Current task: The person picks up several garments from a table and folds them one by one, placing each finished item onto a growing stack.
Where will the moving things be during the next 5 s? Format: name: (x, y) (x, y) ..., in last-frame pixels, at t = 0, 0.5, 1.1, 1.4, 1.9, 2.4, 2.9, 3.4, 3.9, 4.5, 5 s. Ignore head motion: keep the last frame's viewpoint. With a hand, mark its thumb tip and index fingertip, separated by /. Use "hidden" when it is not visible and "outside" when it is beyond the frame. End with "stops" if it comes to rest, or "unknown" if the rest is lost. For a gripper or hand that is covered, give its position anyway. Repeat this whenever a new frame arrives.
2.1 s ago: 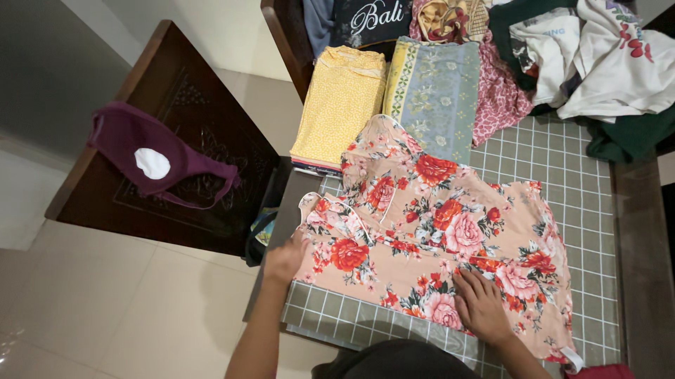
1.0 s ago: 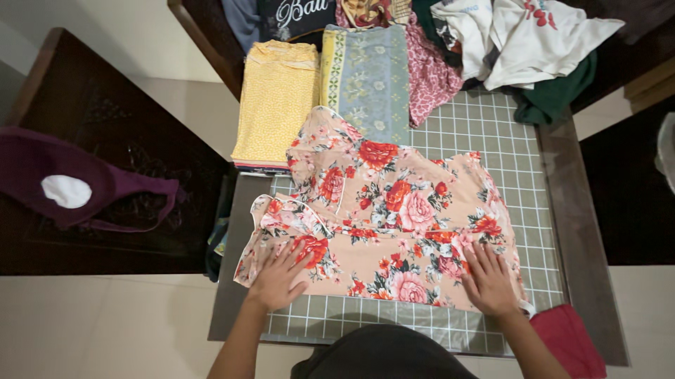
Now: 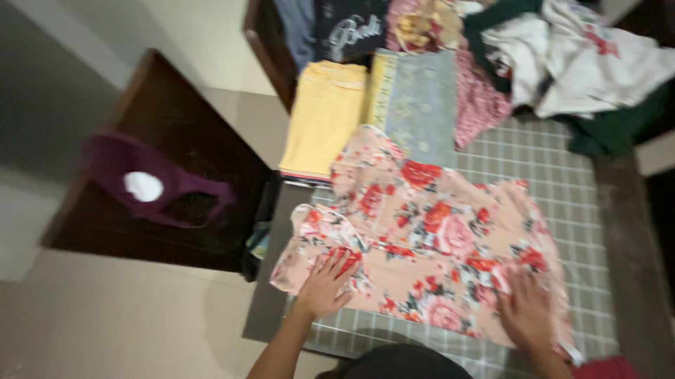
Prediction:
peach floral shirt: (422, 248) (433, 233) (435, 231) (432, 221) (411, 215) (363, 231) (371, 237) (382, 220) (373, 243) (368, 258) (366, 261)
left hand: (352, 295)/(355, 262) (319, 248)/(319, 246) (322, 211)/(337, 228) (317, 195)/(330, 215) (313, 193)/(299, 184) (297, 156)/(289, 148) (311, 150)/(299, 139) (286, 131)/(293, 125) (258, 199)/(261, 185) (248, 243)/(252, 225) (256, 250)/(258, 238)
right hand: (501, 297)/(512, 270) (444, 268)/(434, 248) (376, 236)/(372, 229) (380, 248)/(377, 242) (395, 233)/(390, 220) (456, 195)/(460, 188) (462, 199)/(467, 186) (512, 199)/(512, 197) (525, 265)/(526, 261) (497, 300)/(498, 297) (481, 313)/(477, 310)

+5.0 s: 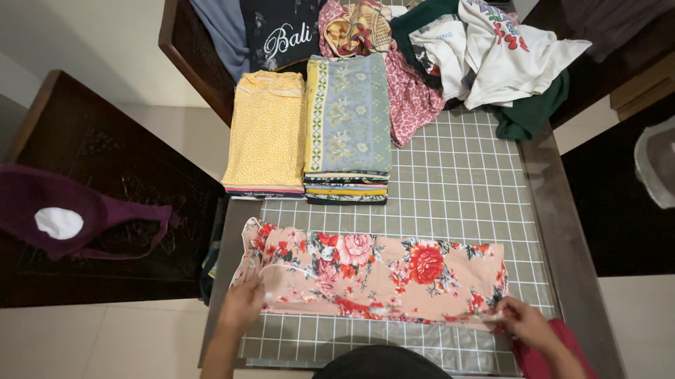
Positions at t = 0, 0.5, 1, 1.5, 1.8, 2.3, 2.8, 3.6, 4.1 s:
peach floral shirt: (376, 278) (382, 270) (378, 270) (375, 272) (379, 269) (377, 268) (386, 275) (397, 281) (395, 286)
left hand: (261, 287)/(261, 274) (283, 213)/(265, 215) (271, 216)/(265, 220) (344, 241)/(342, 231) (388, 275)/(393, 245) (363, 307)/(364, 288) (357, 302)/(352, 294) (342, 297)/(333, 277) (315, 301)/(314, 281)
right hand: (499, 311)/(495, 308) (491, 243)/(493, 233) (494, 241)/(497, 240) (465, 259)/(465, 245) (462, 256)/(467, 236) (450, 283)/(451, 267) (478, 315)/(472, 301) (434, 289)/(429, 264) (386, 295)/(381, 264)

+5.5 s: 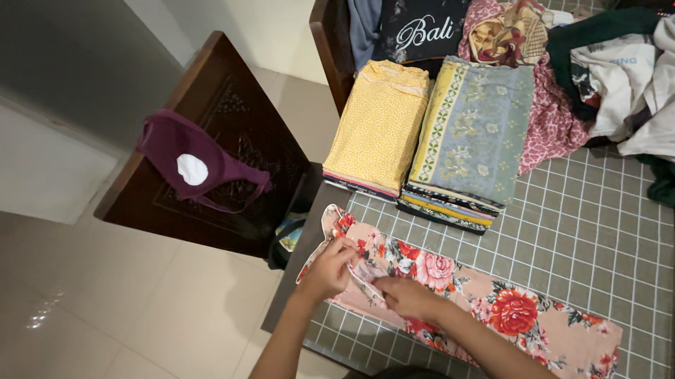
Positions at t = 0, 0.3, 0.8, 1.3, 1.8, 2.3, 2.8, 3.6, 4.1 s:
peach floral shirt: (451, 307) (451, 304) (452, 300) (450, 297) (455, 300) (462, 302) (461, 303) (438, 303) (438, 304)
left hand: (343, 265)/(353, 262) (346, 261)/(353, 248) (344, 244)/(350, 237) (391, 274)/(398, 255) (386, 279)/(386, 267) (363, 264)/(364, 255) (367, 251)/(362, 246) (346, 227)/(347, 223) (343, 237)/(343, 227)
right hand: (388, 299)/(373, 288) (390, 299)/(389, 297) (409, 273)/(410, 277) (401, 275)/(404, 275) (410, 279)/(410, 278) (416, 280)/(418, 280) (414, 275)/(419, 278) (391, 276)/(390, 256) (391, 277)/(390, 256)

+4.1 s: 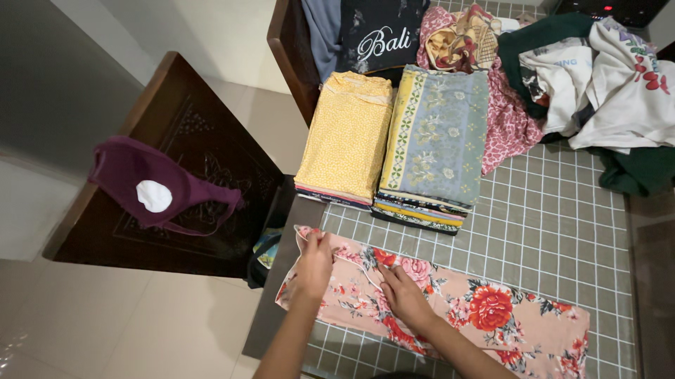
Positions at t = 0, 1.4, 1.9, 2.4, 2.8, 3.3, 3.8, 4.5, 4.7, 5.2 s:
peach floral shirt: (430, 307) (412, 316) (412, 317) (414, 313) (409, 304) (401, 303) (407, 301) (400, 305) (402, 305) (417, 310)
left hand: (330, 247)/(329, 237) (388, 353)/(385, 338) (393, 325)/(399, 306) (406, 325)/(405, 276) (415, 307)/(414, 269) (396, 335)/(402, 298) (372, 337)/(375, 330) (409, 315)/(410, 274) (411, 316)/(412, 274) (406, 298)/(410, 284)
right hand: (382, 284)/(379, 263) (411, 354)/(412, 349) (414, 335)/(416, 322) (439, 307)/(446, 277) (510, 312)/(524, 289) (519, 321)/(537, 301) (525, 323)/(543, 304) (517, 333)/(554, 329) (517, 332)/(547, 335) (532, 336)/(534, 319)

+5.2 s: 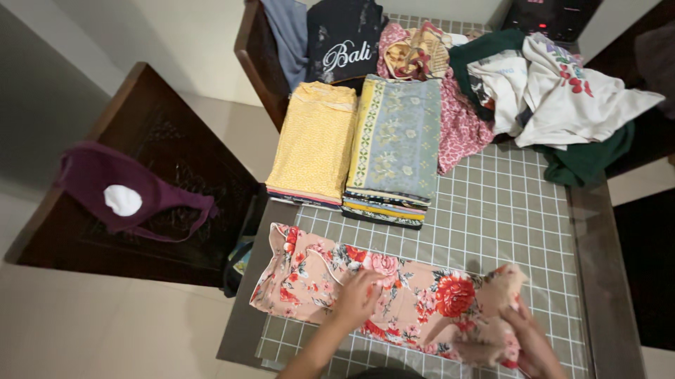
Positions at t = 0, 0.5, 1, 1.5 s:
peach floral shirt: (395, 300) (344, 282) (349, 279) (343, 279)
left hand: (381, 290)/(385, 276) (364, 271)/(377, 266) (328, 273)/(327, 257) (299, 271)/(284, 253)
right hand: (504, 308)/(506, 293) (369, 306)/(376, 267) (391, 315)/(377, 299) (409, 295)/(404, 282)

